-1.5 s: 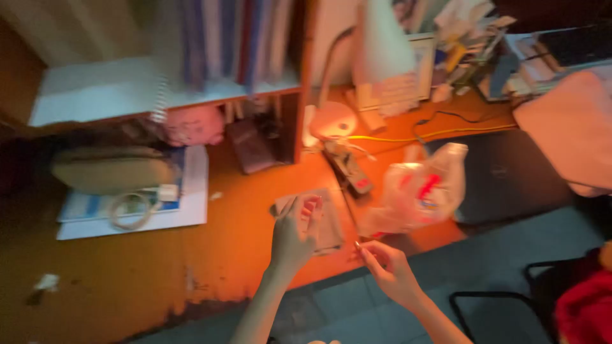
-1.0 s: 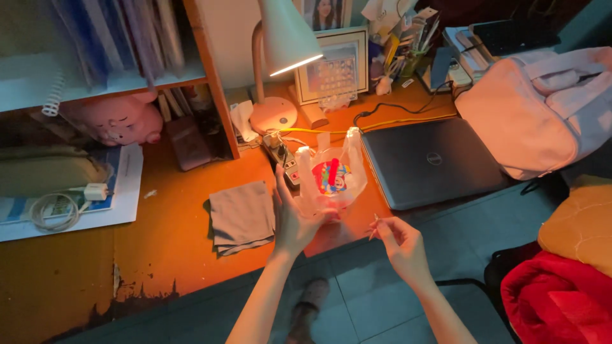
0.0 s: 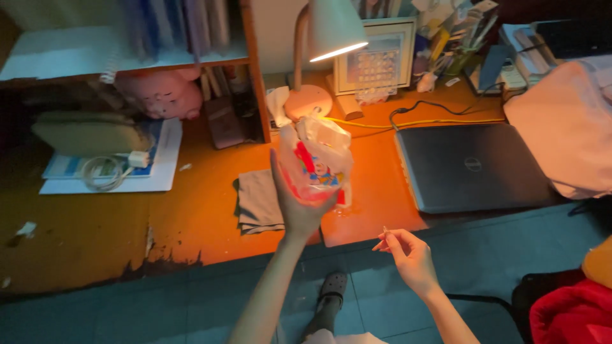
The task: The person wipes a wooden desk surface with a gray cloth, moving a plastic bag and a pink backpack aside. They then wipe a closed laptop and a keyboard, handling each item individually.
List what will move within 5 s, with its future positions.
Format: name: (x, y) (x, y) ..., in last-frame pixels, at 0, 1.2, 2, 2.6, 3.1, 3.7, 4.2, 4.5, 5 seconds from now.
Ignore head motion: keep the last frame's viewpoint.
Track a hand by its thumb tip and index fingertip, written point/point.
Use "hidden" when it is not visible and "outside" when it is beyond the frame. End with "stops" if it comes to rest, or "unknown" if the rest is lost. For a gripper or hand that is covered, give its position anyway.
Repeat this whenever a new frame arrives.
translucent plastic bag with drink cup: (318, 164) (172, 147) (205, 146) (195, 139) stops
gray cloth: (260, 202) (242, 212) (277, 216) (330, 212) (342, 198) (340, 224) (328, 215) (363, 211) (330, 227)
left hand: (338, 190)/(276, 153) (169, 148)/(112, 127) (208, 147)/(158, 126) (218, 176)/(159, 152) (235, 220)/(212, 207) (238, 221)/(215, 207) (241, 224)/(217, 206) (242, 224)/(218, 205) (238, 221)/(216, 206)
right hand: (387, 235)/(378, 240) (219, 224)/(220, 200) (293, 230)/(281, 211) (307, 209)/(310, 191) (323, 194)/(324, 176) (325, 237)/(312, 221) (308, 215)/(308, 195) (348, 209)/(343, 190) (312, 237)/(304, 219)

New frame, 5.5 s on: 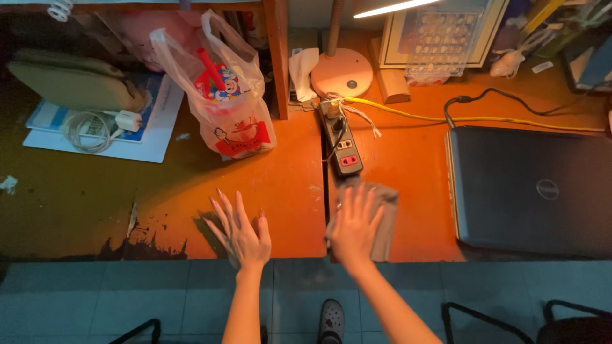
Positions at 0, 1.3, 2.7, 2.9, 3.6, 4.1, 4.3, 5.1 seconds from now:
gray cloth: (363, 222) (134, 223) (11, 208) (71, 218) outside (15, 213) (85, 217) (357, 250)
left hand: (260, 216)/(236, 193) (29, 259)/(16, 244) outside outside outside outside (13, 227)/outside (250, 206)/(233, 181)
right hand: (339, 211)/(348, 187) (114, 244)/(95, 223) outside (44, 230)/(43, 211) outside outside (57, 239)/(48, 222) (340, 245)/(341, 221)

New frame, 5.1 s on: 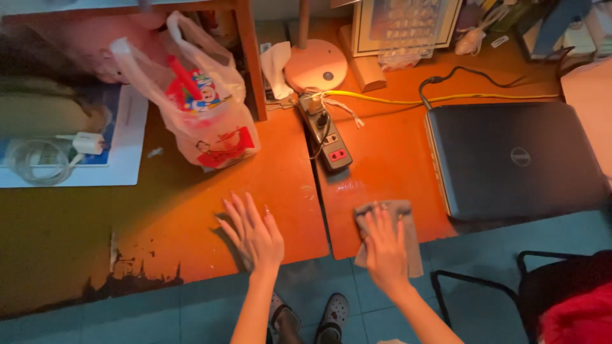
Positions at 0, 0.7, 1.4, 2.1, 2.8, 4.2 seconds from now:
gray cloth: (387, 238) (394, 222) (407, 218) (405, 219) (386, 212) (368, 209)
right hand: (368, 236)/(366, 213) (376, 228)/(367, 205) (384, 219)/(376, 198) (383, 219)/(378, 198) (363, 214)/(359, 191) (341, 215)/(334, 196)

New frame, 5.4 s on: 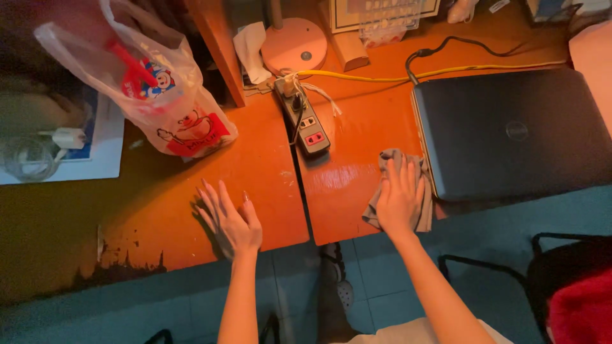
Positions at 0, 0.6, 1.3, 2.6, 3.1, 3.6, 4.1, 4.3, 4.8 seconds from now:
gray cloth: (399, 191) (387, 197) (363, 218) (337, 133) (333, 121) (328, 118) (338, 137) (347, 160) (327, 105)
left hand: (248, 202)/(221, 181) (248, 200)/(223, 178) (243, 210)/(226, 183) (273, 130)/(255, 108) (269, 125)/(246, 106) (272, 125)/(248, 105) (274, 123)/(253, 103) (272, 121)/(253, 101) (280, 123)/(256, 104)
right hand: (386, 180)/(390, 161) (368, 192)/(365, 169) (341, 218)/(334, 195) (321, 135)/(310, 114) (311, 122)/(303, 104) (309, 118)/(299, 101) (318, 140)/(308, 123) (330, 163)/(320, 144) (306, 103)/(300, 89)

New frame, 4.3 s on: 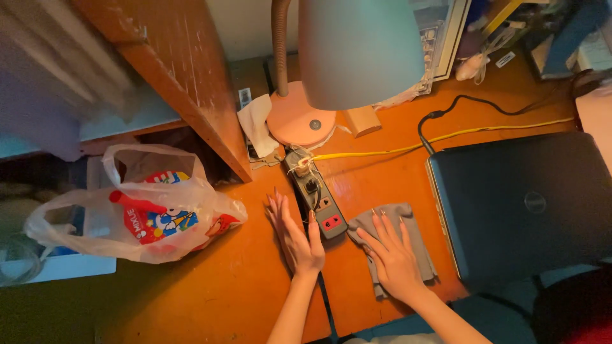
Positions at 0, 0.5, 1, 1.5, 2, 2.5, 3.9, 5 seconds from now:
gray cloth: (392, 248) (357, 176) (390, 243) (365, 188) (375, 214) (372, 198) (395, 205) (382, 177)
left hand: (310, 221)/(284, 197) (317, 218)/(287, 198) (320, 218)/(290, 193) (318, 218)/(291, 195) (317, 220)/(290, 197) (320, 220)/(292, 196) stops
right hand: (371, 249)/(358, 230) (334, 175)/(326, 160) (363, 242)/(352, 222) (343, 185)/(336, 166) (353, 210)/(348, 190) (348, 196)/(341, 177) (374, 196)/(371, 176) (362, 167)/(359, 148)

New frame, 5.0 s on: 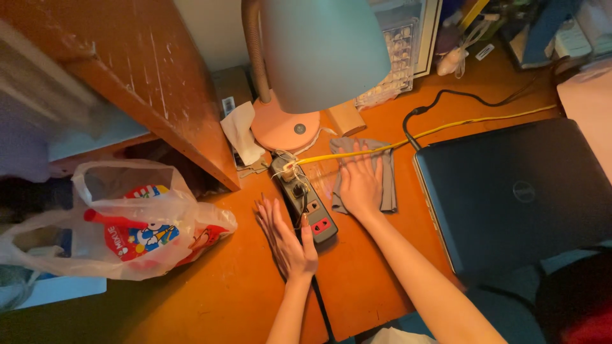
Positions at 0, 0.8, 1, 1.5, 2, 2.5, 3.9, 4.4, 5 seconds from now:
gray cloth: (364, 176) (371, 230) (352, 186) (356, 209) (338, 178) (370, 245) (375, 139) (371, 178) (373, 244)
left hand: (305, 224)/(276, 201) (304, 222)/(275, 200) (306, 221)/(277, 200) (304, 217)/(276, 192) (296, 211)/(269, 191) (295, 211)/(266, 190) (299, 209)/(271, 189) (302, 211)/(274, 190) (304, 209)/(277, 188)
right hand: (343, 167)/(340, 149) (348, 228)/(338, 208) (330, 188)/(320, 172) (333, 211)/(323, 191) (317, 183)/(307, 164) (347, 247)/(337, 223) (363, 125)/(373, 108) (356, 167)/(363, 148) (350, 241)/(347, 214)

